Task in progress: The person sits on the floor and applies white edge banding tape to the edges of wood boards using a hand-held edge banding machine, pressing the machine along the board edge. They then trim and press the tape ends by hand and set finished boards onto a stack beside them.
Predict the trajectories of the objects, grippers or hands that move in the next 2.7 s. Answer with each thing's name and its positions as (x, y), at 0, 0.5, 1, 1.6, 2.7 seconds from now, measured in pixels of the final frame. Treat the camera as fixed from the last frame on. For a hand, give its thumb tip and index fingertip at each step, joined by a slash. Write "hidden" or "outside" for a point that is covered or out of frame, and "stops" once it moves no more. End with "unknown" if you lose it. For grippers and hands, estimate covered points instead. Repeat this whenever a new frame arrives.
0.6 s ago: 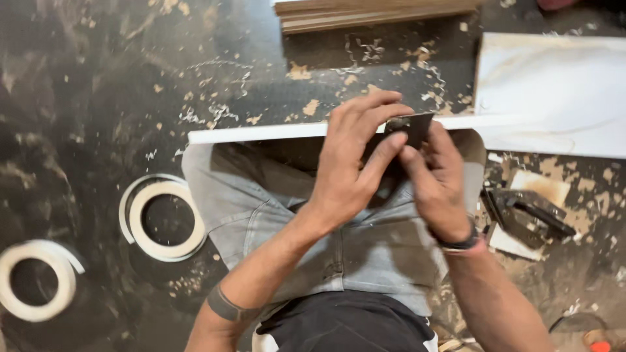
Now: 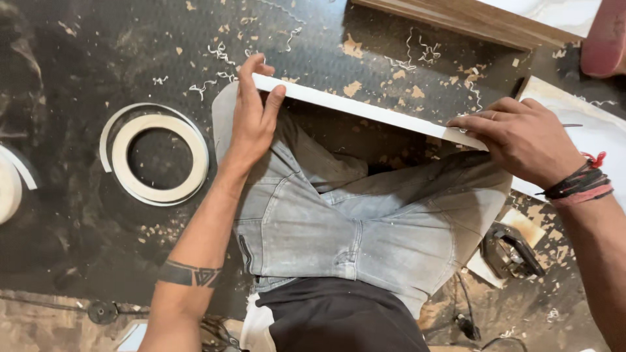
white marble-patterned board: (401, 121) (382, 114) (344, 110) (399, 124) (465, 157)
dark slotted metal scraper blade: (518, 127) hidden hidden (392, 250) (393, 256)
left hand: (281, 89)/(260, 59) (290, 87)/(267, 57) (293, 89)/(245, 40) (278, 104)/(281, 85) (387, 137)/(369, 97)
right hand: (477, 134)/(453, 119) (409, 104)/(390, 96) (266, 53)/(255, 45) (399, 236)/(397, 215) (497, 216)/(501, 205)

